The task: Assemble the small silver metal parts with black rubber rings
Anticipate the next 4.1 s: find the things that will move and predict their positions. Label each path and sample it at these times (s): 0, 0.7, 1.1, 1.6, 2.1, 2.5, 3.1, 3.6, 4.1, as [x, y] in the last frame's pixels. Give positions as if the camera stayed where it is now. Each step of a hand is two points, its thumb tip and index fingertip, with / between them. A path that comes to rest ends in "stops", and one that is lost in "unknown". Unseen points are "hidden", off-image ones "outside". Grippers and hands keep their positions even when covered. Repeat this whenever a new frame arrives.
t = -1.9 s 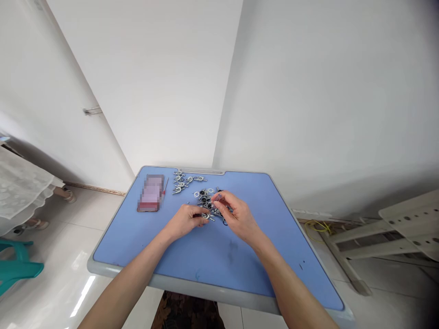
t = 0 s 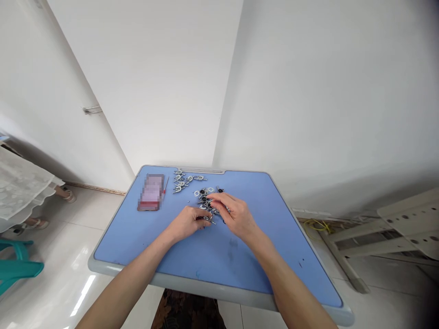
silver metal part with long stem: hidden hidden hidden hidden hidden hidden [215, 200] [232, 199] [233, 201]
right hand: [215, 201]/[206, 197] [219, 200]/[208, 193] [216, 201]/[209, 196] [215, 200]/[210, 196] [215, 201]/[208, 195] [215, 200]/[208, 195] [214, 203]/[207, 195] [232, 190]/[233, 187] [231, 192]/[231, 189]

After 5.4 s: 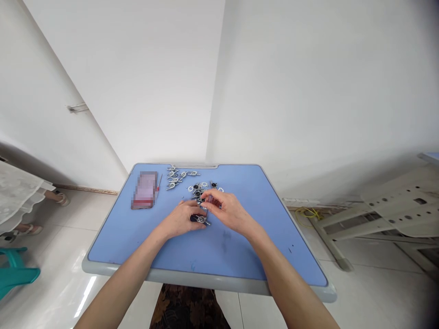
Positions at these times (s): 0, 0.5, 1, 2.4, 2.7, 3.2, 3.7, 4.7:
left hand: [205, 226]/[208, 219] [202, 222]/[207, 222] [202, 221]/[207, 222] [203, 220]/[206, 221] stops
right hand: [204, 202]/[202, 202] [204, 204]/[202, 205] [207, 203]/[197, 196] [201, 200]/[211, 208] [203, 199]/[200, 206] [203, 197]/[200, 198] [209, 197]/[202, 197] [201, 199]/[213, 206]

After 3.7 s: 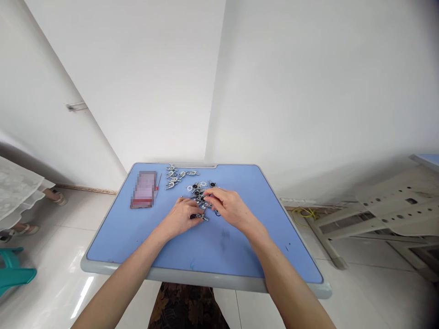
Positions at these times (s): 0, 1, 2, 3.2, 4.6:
right hand: [208, 196]/[201, 196] [200, 199]/[212, 205] [199, 200]/[202, 204] [203, 199]/[206, 202] [201, 197]/[208, 201]

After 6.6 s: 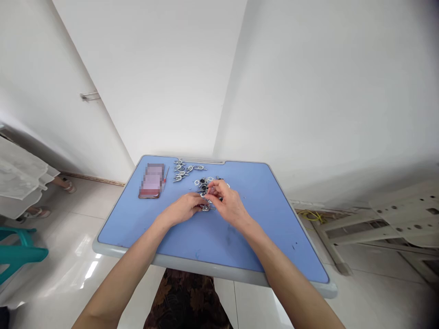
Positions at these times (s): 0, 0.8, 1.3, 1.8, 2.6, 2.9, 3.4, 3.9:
right hand: [208, 194]/[205, 185] [212, 198]/[202, 192] [216, 189]/[209, 181] [220, 186]/[215, 177] [216, 205]/[216, 208] [214, 209]/[214, 211] stops

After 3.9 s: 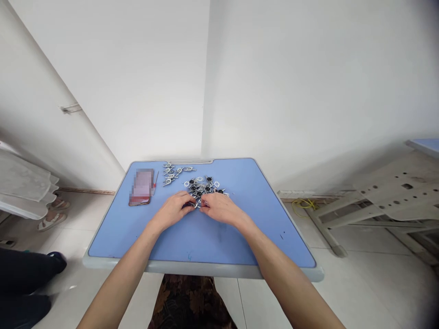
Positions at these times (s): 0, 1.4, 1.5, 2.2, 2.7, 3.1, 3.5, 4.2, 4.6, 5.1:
right hand: [203, 208]/[204, 210] [204, 189]/[204, 193] [203, 191]/[203, 195] [201, 194]/[200, 198] [201, 194]/[198, 197] [200, 193]/[196, 193] [200, 192]/[191, 188] [195, 191]/[189, 188] [196, 195]/[186, 183] [197, 194]/[191, 186]

